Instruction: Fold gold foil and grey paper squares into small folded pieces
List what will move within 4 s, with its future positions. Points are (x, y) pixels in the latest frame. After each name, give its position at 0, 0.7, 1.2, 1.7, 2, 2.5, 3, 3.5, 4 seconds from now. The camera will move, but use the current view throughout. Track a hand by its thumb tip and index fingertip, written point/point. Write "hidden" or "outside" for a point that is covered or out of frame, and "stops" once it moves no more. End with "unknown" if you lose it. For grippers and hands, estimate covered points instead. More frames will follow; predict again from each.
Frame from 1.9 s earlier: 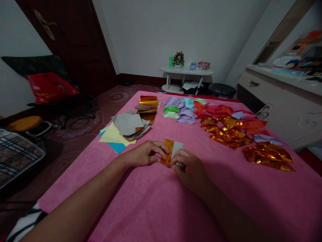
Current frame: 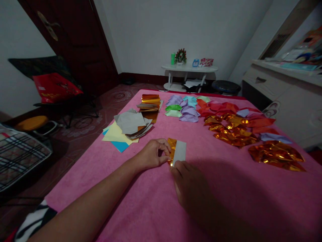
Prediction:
left hand: (170, 158)/(170, 159) (172, 159)/(168, 160) (172, 159)/(168, 159) (173, 158)/(169, 159) (173, 158)/(169, 159) (173, 158)/(169, 159) (173, 157)/(170, 153) stops
right hand: (178, 178)/(171, 176) (178, 175)/(172, 176) (181, 169)/(172, 165) (181, 171)/(175, 174) (181, 173)/(176, 175) (180, 173)/(170, 164) (179, 174)/(171, 172) (178, 172)/(171, 170) (180, 173)/(173, 172)

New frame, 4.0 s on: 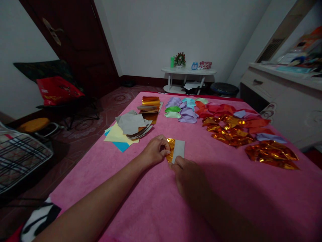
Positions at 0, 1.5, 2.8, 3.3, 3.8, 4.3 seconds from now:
left hand: (168, 152)/(169, 153) (160, 148)/(173, 144) (166, 147)/(173, 148) stops
right hand: (179, 171)/(172, 171) (185, 153)/(182, 147) (184, 154)/(181, 152) (185, 155)/(180, 153) (184, 157)/(178, 156) (184, 157)/(178, 155)

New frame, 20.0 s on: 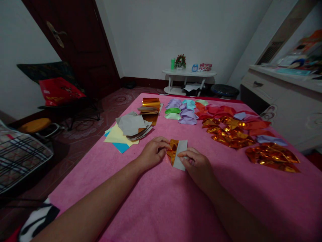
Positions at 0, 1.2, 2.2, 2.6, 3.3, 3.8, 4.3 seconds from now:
left hand: (165, 150)/(173, 150) (165, 149)/(173, 150) (165, 150)/(173, 151) (165, 149)/(173, 150) (165, 149)/(173, 150) (172, 147)/(175, 142) (176, 150)/(177, 146)
right hand: (183, 158)/(178, 158) (183, 158)/(177, 158) (183, 158)/(177, 158) (183, 158)/(178, 158) (183, 158)/(178, 158) (183, 155)/(181, 155) (179, 153)/(178, 146)

